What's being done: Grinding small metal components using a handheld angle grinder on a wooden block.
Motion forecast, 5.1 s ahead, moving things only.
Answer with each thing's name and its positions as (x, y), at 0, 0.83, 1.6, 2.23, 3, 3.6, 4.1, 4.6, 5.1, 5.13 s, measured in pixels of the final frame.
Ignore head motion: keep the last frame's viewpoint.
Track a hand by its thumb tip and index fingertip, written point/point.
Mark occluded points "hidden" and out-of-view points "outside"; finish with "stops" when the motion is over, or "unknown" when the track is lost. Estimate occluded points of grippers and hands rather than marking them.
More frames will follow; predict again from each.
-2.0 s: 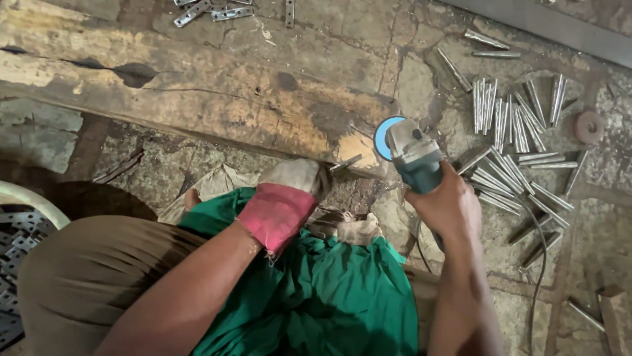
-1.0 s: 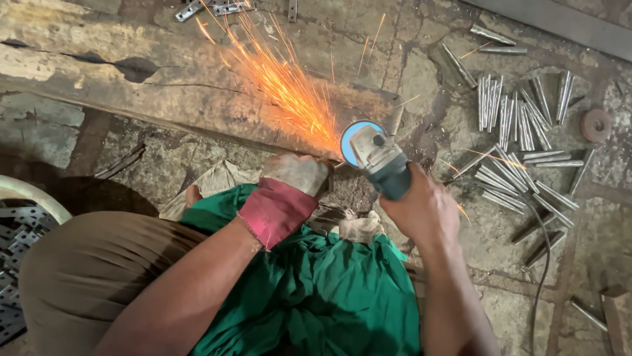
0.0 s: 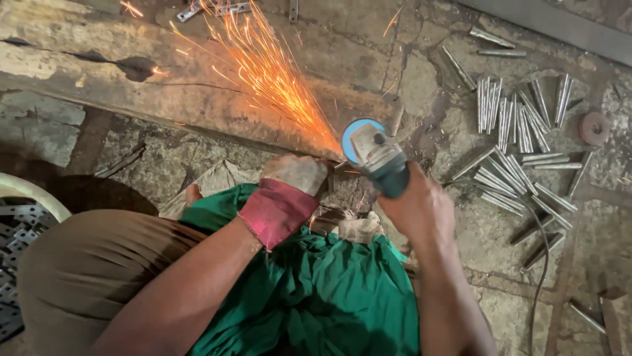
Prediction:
teal angle grinder with blue disc: (380, 160) (411, 160) (386, 170) (385, 172) (405, 163) (391, 161) (393, 154) (403, 153) (392, 164) (392, 164)
small metal hinge with holes: (338, 165) (342, 161) (336, 163) (337, 166) (344, 162) (339, 161) (339, 158) (347, 164) (350, 171) (350, 171)
left hand: (320, 184)/(319, 181) (313, 170)/(310, 171) (270, 181)/(286, 189) (276, 183)/(296, 189) (315, 182)/(315, 178) (310, 191)/(307, 198) (327, 169)/(320, 178) (321, 183)/(319, 179) (318, 203)/(320, 202) (320, 202)/(323, 200)
right hand: (382, 196)/(410, 162) (408, 196)/(435, 164) (389, 206)/(417, 168) (388, 208)/(414, 170) (400, 199)/(430, 163) (390, 198)/(421, 160) (390, 190)/(419, 156) (399, 187)/(429, 154) (393, 201)/(418, 170) (392, 200)/(417, 169)

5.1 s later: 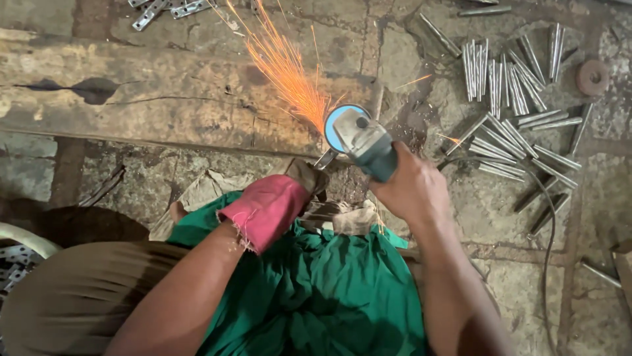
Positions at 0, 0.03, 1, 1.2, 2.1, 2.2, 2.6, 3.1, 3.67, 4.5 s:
teal angle grinder with blue disc: (367, 145) (368, 145) (384, 152) (377, 150) (383, 149) (375, 153) (358, 150) (372, 137) (370, 144) (345, 155)
small metal hinge with holes: (325, 160) (325, 160) (316, 149) (315, 150) (324, 157) (325, 159) (316, 156) (309, 141) (319, 153) (312, 163)
left hand: (298, 198)/(301, 196) (299, 197)/(303, 194) (293, 197)/(291, 204) (289, 207)/(289, 210) (285, 192)/(300, 172) (283, 196)/(297, 178) (273, 210)/(281, 204) (275, 196)/(281, 193) (269, 197)/(277, 186) (276, 196)/(276, 182)
right hand: (374, 183)/(395, 146) (373, 182)/(394, 146) (387, 190)/(407, 157) (382, 189)/(402, 159) (386, 188)/(410, 148) (380, 189)/(401, 151) (364, 184)/(384, 153) (374, 173)/(397, 140) (374, 181)/(394, 147) (359, 190)/(374, 152)

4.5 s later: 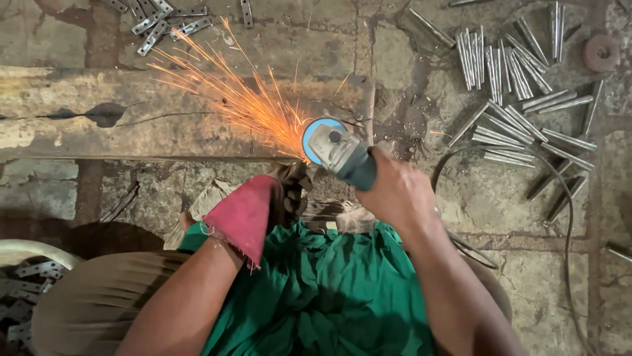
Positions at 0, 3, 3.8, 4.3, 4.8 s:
teal angle grinder with blue disc: (346, 156) (515, 144) (512, 133) (436, 121) (360, 145)
small metal hinge with holes: (310, 168) (323, 245) (311, 163) (308, 158) (300, 163)
left hand: (281, 203)/(281, 190) outside (288, 181)/(289, 145) (303, 173)/(291, 178) (303, 171)/(299, 177)
right hand: (362, 190)/(375, 151) (502, 137)/(503, 132) (482, 137)/(493, 120) (416, 161)/(447, 129) (365, 183)/(384, 144)

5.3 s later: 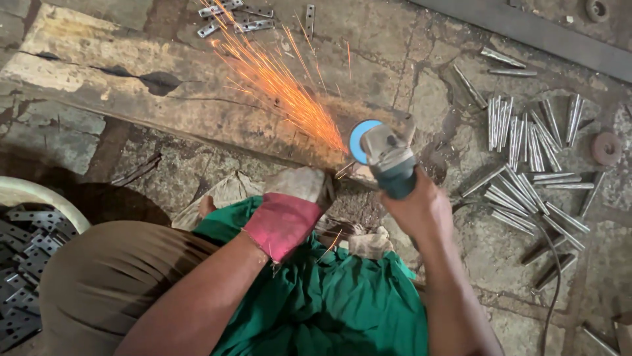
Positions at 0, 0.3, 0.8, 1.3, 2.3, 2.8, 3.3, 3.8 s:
teal angle grinder with blue disc: (391, 163) (382, 175) (379, 171) (389, 164) (400, 172) (394, 167) (391, 170) (406, 167)
left hand: (328, 186)/(322, 191) (320, 196)/(325, 185) (313, 217)/(311, 220) (310, 211)/(307, 212) (333, 184)/(322, 191) (329, 188)/(319, 192) (328, 192)/(319, 197) (312, 220)/(309, 221)
right hand: (383, 194)/(409, 175) (379, 207)/(403, 182) (379, 203)/(405, 173) (389, 199)/(416, 171) (394, 207)/(423, 175) (391, 202)/(417, 173) (390, 202)/(418, 174) (401, 199)/(428, 170)

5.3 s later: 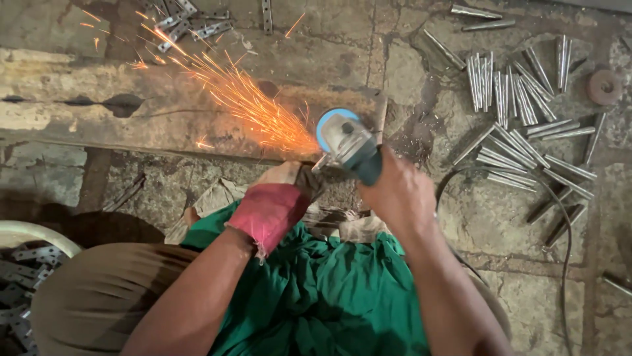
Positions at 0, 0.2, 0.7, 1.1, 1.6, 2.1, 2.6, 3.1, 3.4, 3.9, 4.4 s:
teal angle grinder with blue disc: (354, 147) (382, 146) (389, 152) (381, 154) (374, 147) (390, 148) (367, 152) (385, 145) (417, 142) (432, 134) (392, 150)
small metal hinge with holes: (320, 163) (327, 165) (331, 163) (330, 164) (331, 162) (328, 160) (320, 160) (322, 155) (319, 150) (312, 156) (325, 163)
left hand: (307, 188)/(305, 192) (314, 181)/(310, 184) (320, 174)/(300, 181) (322, 177)/(299, 184) (313, 178)/(300, 184) (311, 179)/(296, 183) (306, 179)/(298, 182) (288, 199)/(299, 192) (288, 202)/(293, 211) (308, 179)/(299, 184) (303, 188)/(297, 188)
right hand: (365, 185)/(382, 155) (387, 183)/(409, 148) (391, 190)/(412, 159) (387, 195)/(406, 160) (382, 185)/(402, 152) (393, 189)/(414, 156) (370, 190)/(392, 158) (388, 185)/(414, 152) (401, 175)/(425, 147) (406, 163)/(421, 143) (389, 188)/(416, 151)

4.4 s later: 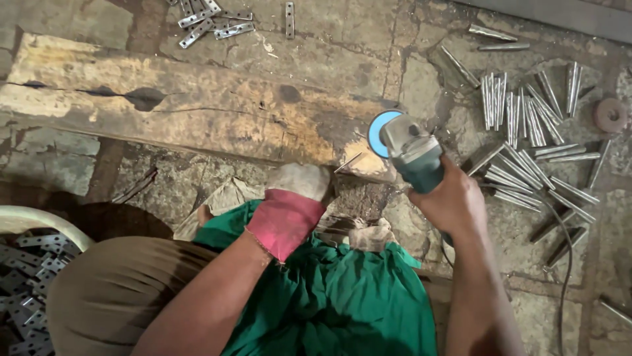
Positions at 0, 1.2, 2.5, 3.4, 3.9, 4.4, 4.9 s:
teal angle grinder with blue disc: (415, 155) (397, 159) (418, 155) (475, 144) (428, 172) (398, 183) (394, 177)
small metal hinge with holes: (347, 164) (344, 167) (345, 152) (333, 163) (328, 168) (323, 166) (321, 163)
left hand: (323, 187)/(317, 187) (323, 186)/(318, 180) (331, 164)/(313, 172) (304, 172)/(305, 154) (305, 189)/(301, 189) (304, 182)/(304, 187) (305, 180)/(304, 181)
right hand: (410, 193)/(438, 158) (402, 198)/(423, 165) (413, 196)/(443, 166) (440, 177)/(461, 155) (424, 210)/(448, 177) (397, 220)/(415, 184) (396, 216)/(412, 183)

